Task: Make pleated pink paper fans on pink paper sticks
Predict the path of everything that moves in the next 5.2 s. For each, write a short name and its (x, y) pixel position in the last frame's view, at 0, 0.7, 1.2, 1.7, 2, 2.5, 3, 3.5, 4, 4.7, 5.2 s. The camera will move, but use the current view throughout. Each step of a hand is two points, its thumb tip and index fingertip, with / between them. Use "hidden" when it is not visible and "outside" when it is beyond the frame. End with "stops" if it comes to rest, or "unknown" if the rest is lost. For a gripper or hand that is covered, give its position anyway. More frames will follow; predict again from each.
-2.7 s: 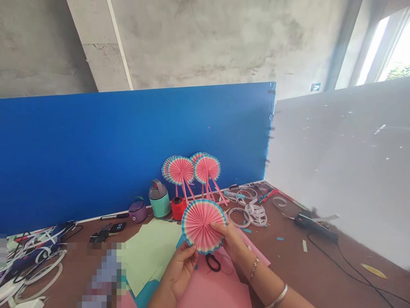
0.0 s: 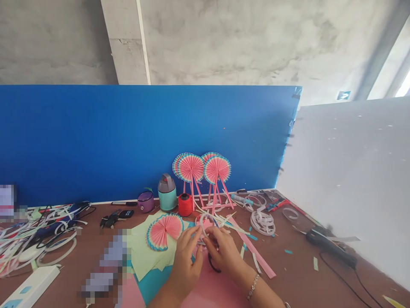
pleated pink paper fan with blue rim, no sticks: (165, 231) (165, 231) (165, 231) (165, 231) (165, 231) (166, 228) (166, 230) (180, 223) (199, 238) stops
left hand: (201, 248)/(203, 228) (192, 230)/(190, 232) (190, 232)/(190, 234) (169, 221)/(168, 222) (194, 236)/(196, 240) (163, 227)/(163, 214) (162, 236)/(163, 230) (176, 230)/(177, 232) (199, 239)/(197, 243) (198, 243)/(199, 246) (202, 237)/(201, 242)
right hand: (206, 239)/(205, 237) (210, 236)/(209, 249) (213, 236)/(215, 249) unknown

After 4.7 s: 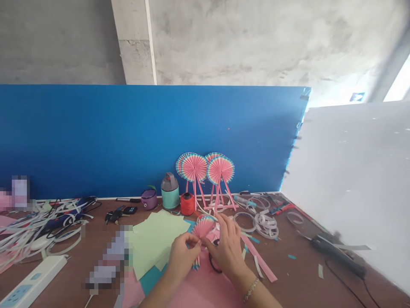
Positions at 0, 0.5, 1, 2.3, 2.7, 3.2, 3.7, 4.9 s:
pleated pink paper fan with blue rim, no sticks: (201, 237) (200, 237) (199, 236) (199, 238) (197, 236) (194, 231) (196, 233) (198, 234)
left hand: (199, 243)/(200, 245) (202, 237)/(201, 241) (198, 238)/(197, 240) (191, 245)/(196, 246) (190, 242)/(194, 242) (195, 232)/(193, 234) (198, 233)/(195, 239) (200, 235)/(197, 241)
right hand: (206, 234)/(213, 214) (208, 234)/(215, 213) (212, 232)/(214, 220) (209, 237)/(208, 244) (212, 235)/(210, 243) (201, 240)/(205, 249) (201, 241)/(207, 252) (205, 243)/(210, 251)

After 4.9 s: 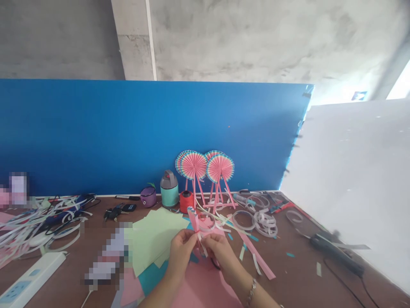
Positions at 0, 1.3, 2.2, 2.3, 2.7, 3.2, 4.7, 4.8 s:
right hand: (204, 241)/(209, 249) (203, 240)/(207, 249) (202, 241)/(206, 250) (202, 240)/(206, 250) (198, 242)/(202, 250) (197, 244)/(199, 242) (202, 235)/(205, 244) (201, 237)/(204, 245)

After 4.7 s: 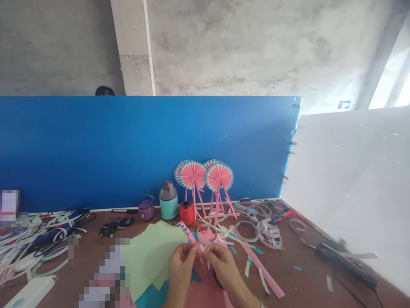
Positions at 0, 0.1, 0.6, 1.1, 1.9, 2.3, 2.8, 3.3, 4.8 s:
pleated pink paper fan with blue rim, no sticks: (194, 244) (196, 244) (196, 245) (197, 244) (195, 243) (193, 243) (186, 240) (192, 241) (193, 241)
left hand: (197, 246)/(195, 251) (199, 247)/(197, 252) (200, 245)/(199, 252) (201, 246)/(200, 252) (199, 244)/(196, 254) (197, 243)/(194, 253) (187, 235)/(186, 245) (194, 241)/(191, 250) (193, 239)/(193, 251)
right hand: (204, 250)/(207, 260) (203, 251)/(206, 261) (205, 253)/(208, 261) (203, 250)/(208, 261) (199, 254)/(203, 262) (202, 262)/(199, 261) (201, 257)/(203, 262) (198, 258)/(203, 261) (193, 265)/(190, 255)

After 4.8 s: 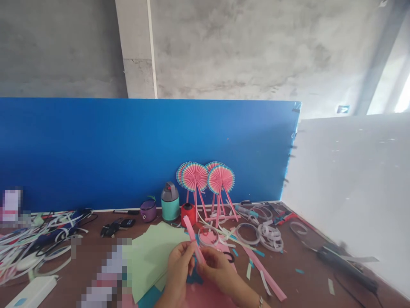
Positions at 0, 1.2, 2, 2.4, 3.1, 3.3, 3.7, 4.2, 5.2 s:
pleated pink paper fan with blue rim, no sticks: (195, 242) (200, 246) stops
left hand: (195, 240)/(195, 252) (202, 248)/(202, 255) (200, 247)/(200, 258) (202, 250)/(203, 258) (202, 252)/(203, 259) (202, 251)/(203, 258) stops
right hand: (195, 266)/(192, 257) (204, 250)/(206, 267) (206, 248)/(209, 262) (204, 252)/(208, 266) (202, 252)/(207, 266) (202, 252)/(206, 266) (203, 253)/(206, 266) (204, 252)/(210, 262) (202, 251)/(206, 266)

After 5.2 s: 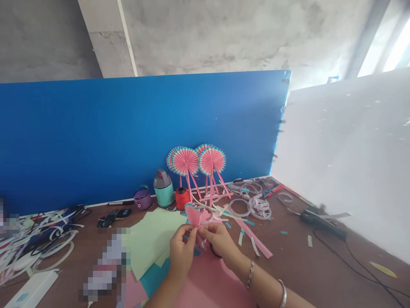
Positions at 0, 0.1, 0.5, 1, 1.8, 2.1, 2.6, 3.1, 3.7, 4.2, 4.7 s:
pleated pink paper fan with blue rim, no sticks: (197, 226) (198, 226) (198, 226) (199, 227) (199, 227) (199, 227) (174, 215) (189, 221) (195, 231) (198, 228) (200, 229)
left hand: (195, 228)/(197, 232) (196, 228)/(197, 232) (197, 229)/(198, 233) (197, 229)/(199, 233) (198, 230)/(199, 233) (198, 229)/(199, 233) (174, 215)/(176, 221) (185, 219)/(188, 222) (193, 227)/(197, 230) (196, 230)/(199, 230) (199, 232)/(197, 229)
right hand: (197, 228)/(202, 240) (198, 229)/(202, 240) (199, 230)/(205, 240) (199, 231)/(205, 240) (200, 233)/(205, 240) (201, 234)/(206, 240) (213, 223)/(216, 229) (209, 214)/(209, 226) (203, 232)/(197, 221) (206, 229)/(198, 213) (205, 229)/(197, 223)

